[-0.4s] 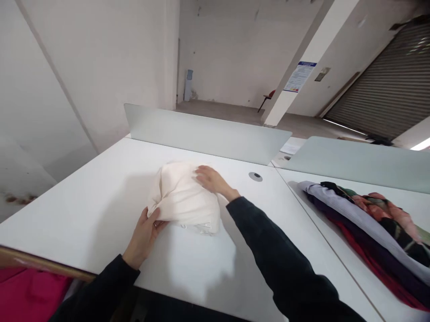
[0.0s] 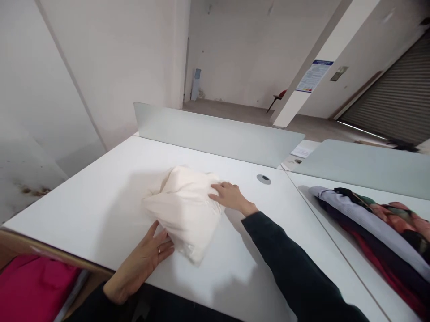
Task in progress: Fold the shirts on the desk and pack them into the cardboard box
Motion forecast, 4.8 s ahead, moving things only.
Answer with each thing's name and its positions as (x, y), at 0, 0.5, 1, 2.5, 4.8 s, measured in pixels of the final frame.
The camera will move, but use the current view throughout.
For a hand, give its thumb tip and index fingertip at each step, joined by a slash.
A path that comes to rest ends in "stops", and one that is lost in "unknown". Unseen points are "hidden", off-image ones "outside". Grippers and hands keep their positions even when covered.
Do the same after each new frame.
cream white shirt: (187, 210) (194, 219) (153, 256) outside hidden
black floral shirt: (393, 217) (393, 217) hidden hidden outside
left hand: (165, 226)/(159, 219) (163, 227)/(147, 211) (88, 280)/(111, 255) outside (268, 241)/(264, 234)
right hand: (210, 196)/(211, 189) (219, 199)/(222, 193) (171, 219)/(174, 206) (42, 309)/(34, 308) (378, 230)/(374, 238)

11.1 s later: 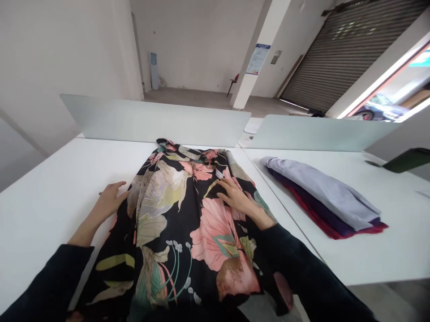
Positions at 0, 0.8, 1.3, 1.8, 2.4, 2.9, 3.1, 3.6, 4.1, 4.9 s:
black floral shirt: (188, 228) (196, 221) (197, 221) (199, 222) (201, 223) (200, 231) (203, 234) (197, 228) (196, 228) (196, 217)
left hand: (129, 190)/(126, 182) (143, 198)/(142, 191) (141, 198)/(138, 200) (144, 170)/(146, 173) (148, 275)/(146, 241) (142, 249)/(136, 233) (114, 264)/(114, 253) outside/(121, 319) outside (130, 190)/(129, 192)
right hand: (217, 194)/(214, 183) (198, 216)/(190, 203) (180, 223)/(173, 212) (180, 221)/(173, 212) (184, 211)/(178, 204) (178, 175)/(167, 163) (206, 177)/(188, 165) (227, 240)/(217, 228) (231, 252)/(219, 243) (172, 152)/(174, 152)

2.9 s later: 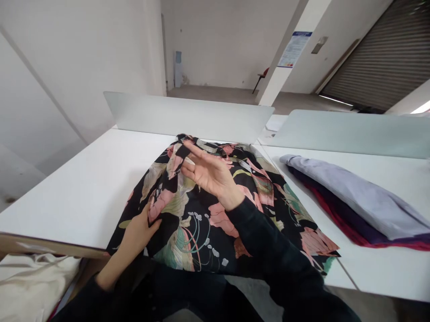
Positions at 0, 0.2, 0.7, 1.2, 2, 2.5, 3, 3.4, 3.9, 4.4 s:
black floral shirt: (208, 207) (210, 206) (206, 203) (205, 207) (207, 203) (208, 207) (210, 208) (210, 204) (209, 198) (209, 196)
left hand: (159, 217)/(155, 206) (138, 221)/(139, 215) (135, 254)/(143, 254) (155, 287)/(170, 278) (151, 172)/(151, 174) (148, 168)/(149, 165) (145, 164)/(147, 164) (141, 146)/(139, 149) unknown
right hand: (194, 153)/(185, 144) (216, 155)/(202, 145) (233, 218)/(225, 209) (236, 230)/(226, 224) (190, 143)/(191, 144) (216, 149)/(217, 145) (226, 216)/(219, 206) (235, 245)/(226, 234) (224, 240)/(223, 235) (237, 221)/(233, 224)

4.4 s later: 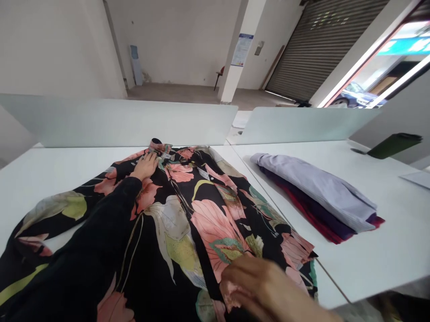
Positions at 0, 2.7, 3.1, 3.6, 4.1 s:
black floral shirt: (183, 225) (176, 228) (178, 235) (179, 233) (178, 240)
left hand: (156, 161)/(155, 153) (165, 159)/(165, 155) outside/(189, 310) outside outside

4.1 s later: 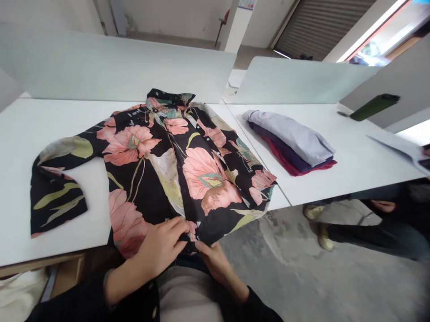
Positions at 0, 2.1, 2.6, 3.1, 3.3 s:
black floral shirt: (175, 172) (175, 181) (179, 177) (180, 171) (183, 171)
left hand: (180, 237)/(186, 236) (163, 107)/(163, 110) (168, 113)/(167, 103) (169, 119)/(170, 114) (174, 120)/(176, 118)

